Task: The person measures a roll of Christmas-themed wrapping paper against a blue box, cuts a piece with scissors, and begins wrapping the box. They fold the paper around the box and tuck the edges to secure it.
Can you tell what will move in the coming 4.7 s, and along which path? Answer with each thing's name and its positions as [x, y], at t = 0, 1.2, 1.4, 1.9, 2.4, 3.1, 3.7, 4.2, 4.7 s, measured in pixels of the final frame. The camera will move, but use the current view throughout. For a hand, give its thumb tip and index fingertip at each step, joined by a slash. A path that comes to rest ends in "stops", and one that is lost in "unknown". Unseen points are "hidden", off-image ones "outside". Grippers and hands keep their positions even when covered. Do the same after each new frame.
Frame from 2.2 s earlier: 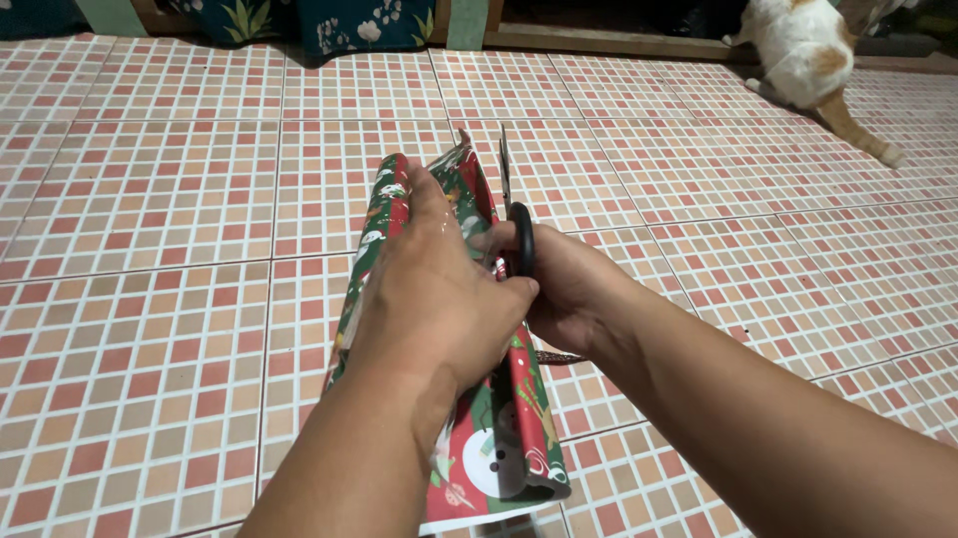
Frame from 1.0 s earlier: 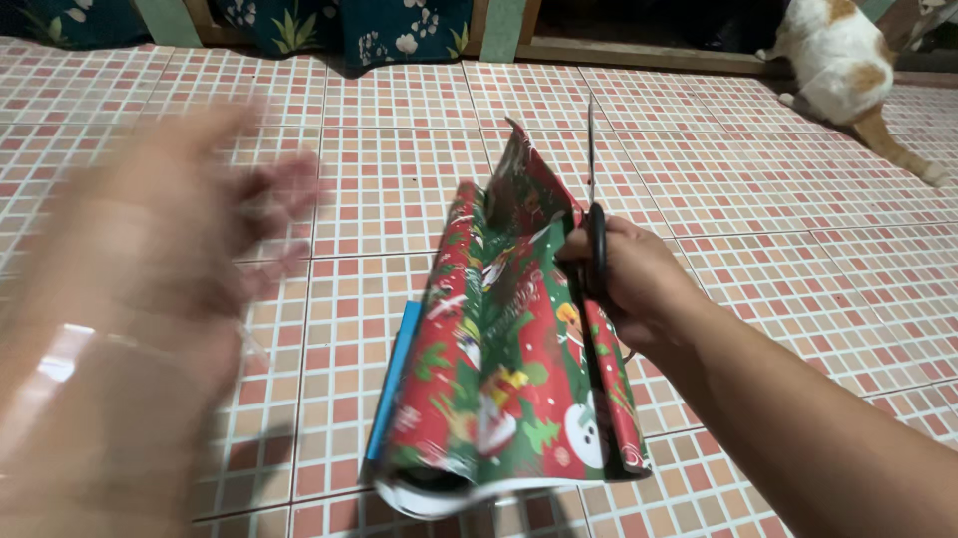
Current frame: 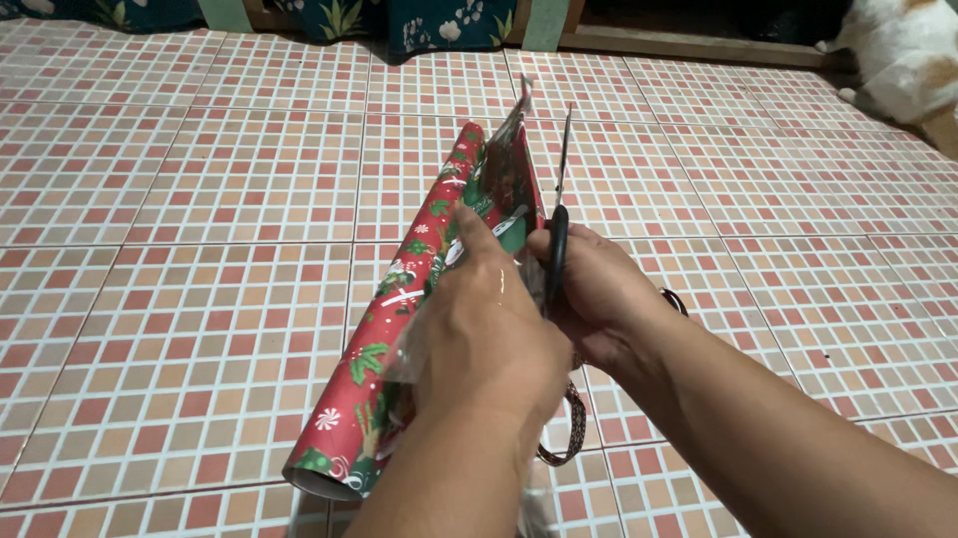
Christmas wrapping paper roll: [401, 291] [451, 252] [451, 242] [460, 266] [475, 220] [483, 178] [495, 148] [488, 154] [497, 148]
black-handled scissors: [558, 224] [594, 196] [591, 193] [533, 233] [597, 262] [546, 223] [549, 259] [564, 282] [563, 273]
left hand: [538, 330]/[440, 205] [504, 316]/[436, 332] [500, 301]/[394, 330] [485, 314]/[467, 323] [486, 223]/[487, 233] [466, 203]/[461, 199] [451, 204]/[447, 198] [437, 206]/[446, 202] [458, 208]/[459, 198]
right hand: [531, 235]/[526, 237] [551, 212]/[552, 216] [547, 212]/[549, 216] [505, 276]/[502, 253] [616, 253]/[560, 306] [556, 213]/[524, 259] [561, 248]/[531, 292] [579, 266]/[545, 329] [579, 255]/[537, 314]

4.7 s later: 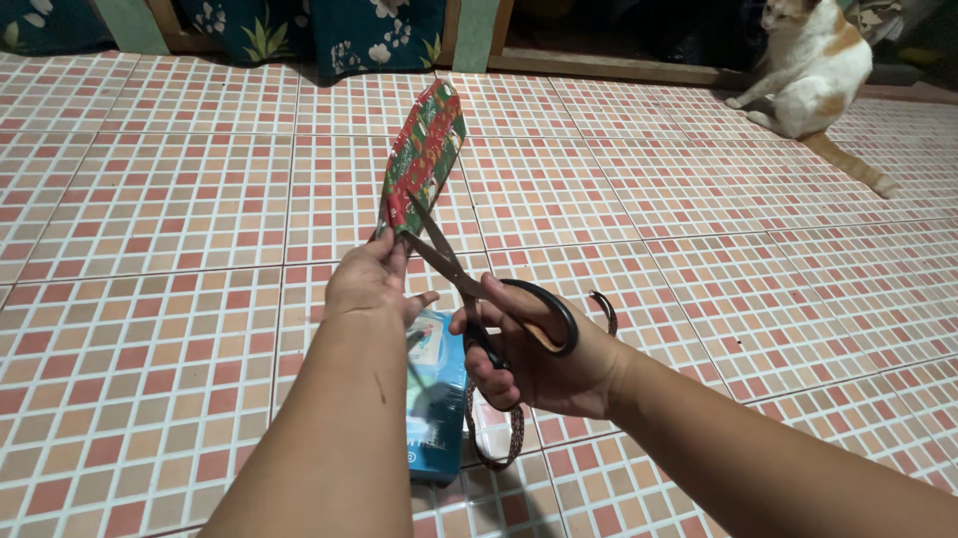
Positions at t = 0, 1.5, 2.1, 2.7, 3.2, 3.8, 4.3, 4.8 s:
Christmas wrapping paper roll: [419, 172] [481, 177] [500, 177] [513, 181] [430, 159] [457, 225] [466, 225] [477, 234]
black-handled scissors: [476, 291] [490, 248] [498, 241] [512, 226] [527, 227] [526, 233] [533, 221] [542, 208]
left hand: [384, 231]/[385, 222] [458, 236]/[464, 244] [465, 242]/[480, 247] [468, 249]/[481, 245] [476, 260]/[480, 254] [482, 283]/[483, 277] [481, 282]/[479, 276] [480, 287]/[475, 282]
right hand: [489, 273]/[455, 332] [500, 214]/[469, 265] [506, 203]/[477, 247] [518, 190]/[490, 237] [545, 194]/[502, 237] [547, 201]/[503, 244] [548, 193]/[514, 232] [556, 180]/[519, 223]

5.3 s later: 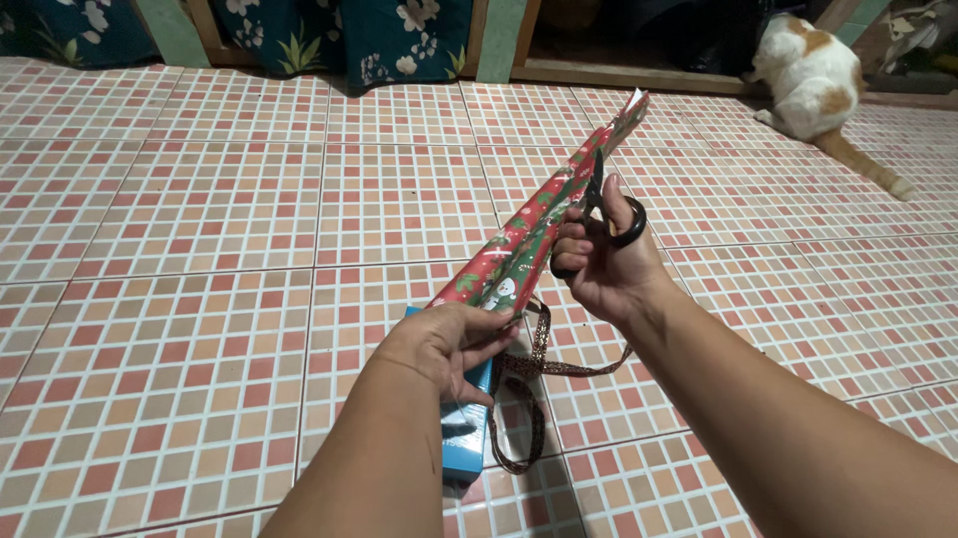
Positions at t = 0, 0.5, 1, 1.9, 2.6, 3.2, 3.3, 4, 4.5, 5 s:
Christmas wrapping paper roll: [516, 232] [524, 229] [521, 237] [456, 272] [447, 278] [422, 276] [416, 274] [419, 321] [460, 283] [458, 290]
black-handled scissors: [599, 205] [614, 200] [615, 195] [569, 221] [570, 206] [529, 197] [528, 196] [587, 190] [576, 358] [621, 417]
left hand: [510, 320]/[509, 332] [509, 328]/[507, 355] [496, 327]/[491, 323] [436, 382]/[428, 383] [436, 376]/[434, 378] [411, 381]/[414, 378] [409, 381]/[412, 378] [385, 388]/[382, 392] [414, 345]/[401, 345] [427, 352]/[419, 349]
right hand: [619, 175]/[580, 218] [641, 163]/[593, 203] [639, 159]/[595, 198] [594, 176]/[552, 219] [610, 160]/[552, 200] [589, 163]/[523, 198] [589, 165]/[522, 191] [631, 161]/[580, 198] [557, 365]/[581, 370] [632, 455]/[648, 455]

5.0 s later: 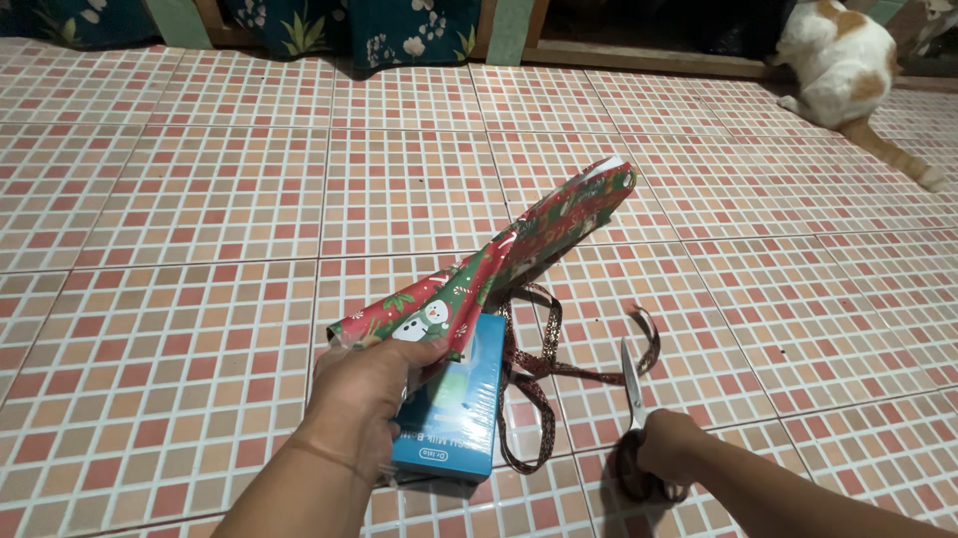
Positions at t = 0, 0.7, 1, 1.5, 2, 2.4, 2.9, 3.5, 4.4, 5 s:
Christmas wrapping paper roll: [472, 284] [484, 249] [539, 280] [543, 274] [530, 282] [542, 320] [549, 314] [563, 329] [862, 290] [862, 290]
white-backed wrapping paper sheet: hidden hidden hidden hidden hidden [481, 304] [373, 287] [320, 299] [439, 257] [479, 229]
black-handled scissors: [636, 415] [652, 438] stops
left hand: [440, 347]/[432, 343] [470, 317]/[421, 300] [426, 259]/[255, 219] [550, 283]/[418, 147] [528, 249]/[380, 187] [472, 268]/[366, 162] [247, 285]/[106, 221] [182, 332]/[64, 309] [481, 227]/[452, 227] [462, 246]/[449, 262]
right hand: [647, 453]/[663, 454] [543, 248]/[533, 259] [567, 250]/[564, 265] [526, 241]/[532, 261] [539, 242]/[524, 248] [538, 262]/[545, 272] [668, 325]/[677, 335] [801, 344]/[803, 337] [487, 299]/[480, 254] [574, 226]/[546, 233]

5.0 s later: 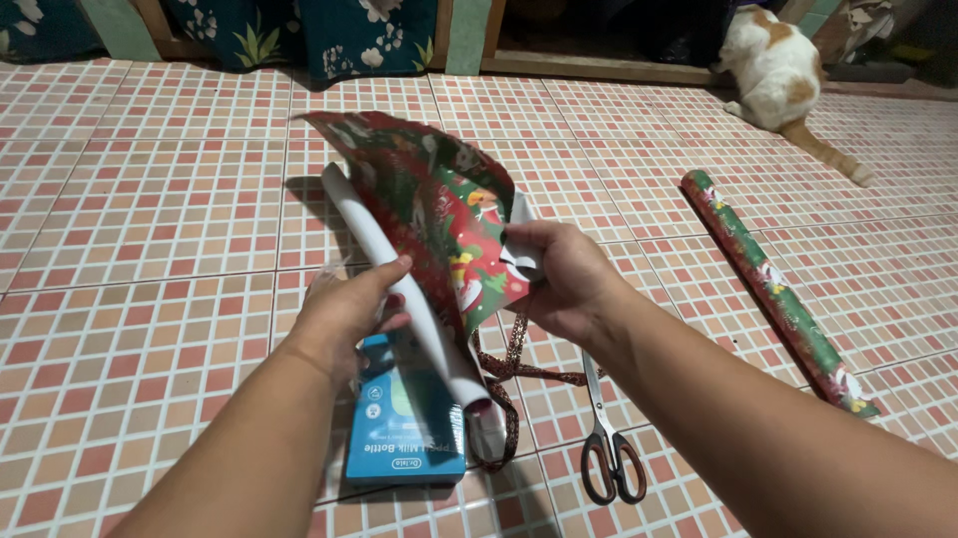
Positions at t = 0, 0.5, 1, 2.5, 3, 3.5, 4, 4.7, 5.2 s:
white-backed wrapping paper sheet: [427, 239] [445, 110] [447, 247] [397, 293] [389, 285] [380, 278] [375, 274] [367, 266] [396, 293]
black-handled scissors: [603, 427] [603, 427] [603, 427] [603, 427] [626, 449] stops
blue milk bottle box: [407, 400] [407, 400] [407, 400] [407, 400] [407, 400] [396, 435] [425, 415] [433, 392] [557, 313]
brown glittery ribbon: [504, 368] [504, 368] [504, 368] [511, 370] [643, 347] stops
left hand: [410, 257]/[400, 274] [455, 188]/[444, 209] [426, 239]/[429, 237] [297, 357]/[205, 347] [301, 340]/[222, 343] [300, 347]/[199, 320] [319, 344]/[265, 334] [339, 336]/[282, 325] [321, 376]/[268, 357]
right hand: [518, 233]/[493, 240] [490, 252]/[457, 195] [553, 262]/[533, 284] [482, 444]/[463, 397] [588, 402]/[614, 382] [389, 462]/[483, 356] [426, 410]/[497, 315] [431, 435]/[490, 309] [565, 384]/[620, 278]

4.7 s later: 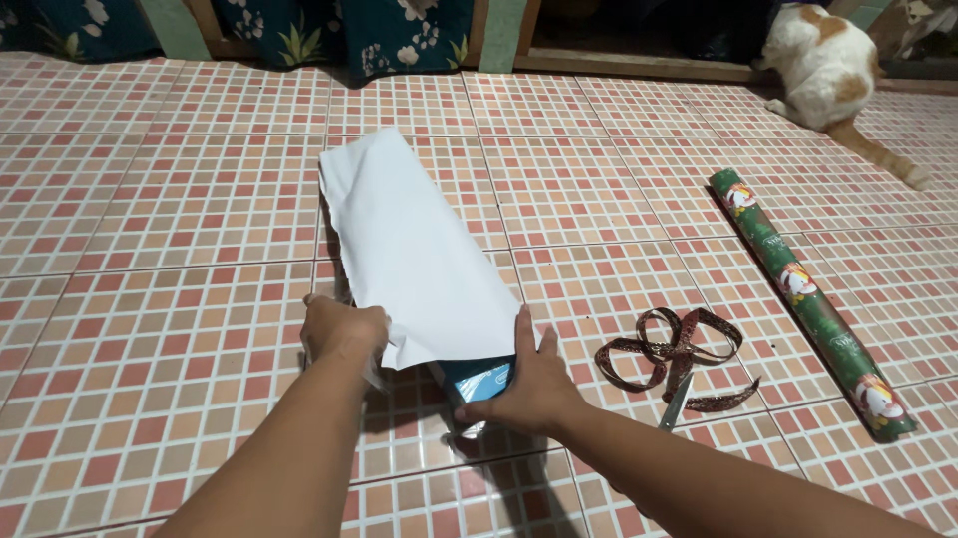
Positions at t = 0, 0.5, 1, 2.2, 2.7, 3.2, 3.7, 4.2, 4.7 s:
white-backed wrapping paper sheet: [412, 257] [436, 285] [461, 372] [456, 353] [477, 358] [493, 373] [493, 383] [476, 396] [476, 403]
blue milk bottle box: [476, 381] [603, 311] [516, 239] [451, 325] [451, 325] [451, 325] [451, 325] [475, 328] [480, 344]
left hand: [384, 323]/[330, 309] [363, 361]/[315, 339] [372, 405]/[305, 350] [402, 388]/[328, 346] [398, 396]/[333, 345] [381, 419]/[310, 369] [376, 416]/[298, 350] [439, 334]/[358, 275] [456, 357]/[358, 306]
right hand: [467, 425]/[530, 305] [601, 384]/[663, 280] [551, 330]/[597, 210] [547, 332]/[532, 361] [542, 312]/[505, 340] [561, 359]/[551, 363] [584, 383]/[618, 359] [566, 360]/[564, 351] [562, 368]/[554, 354]

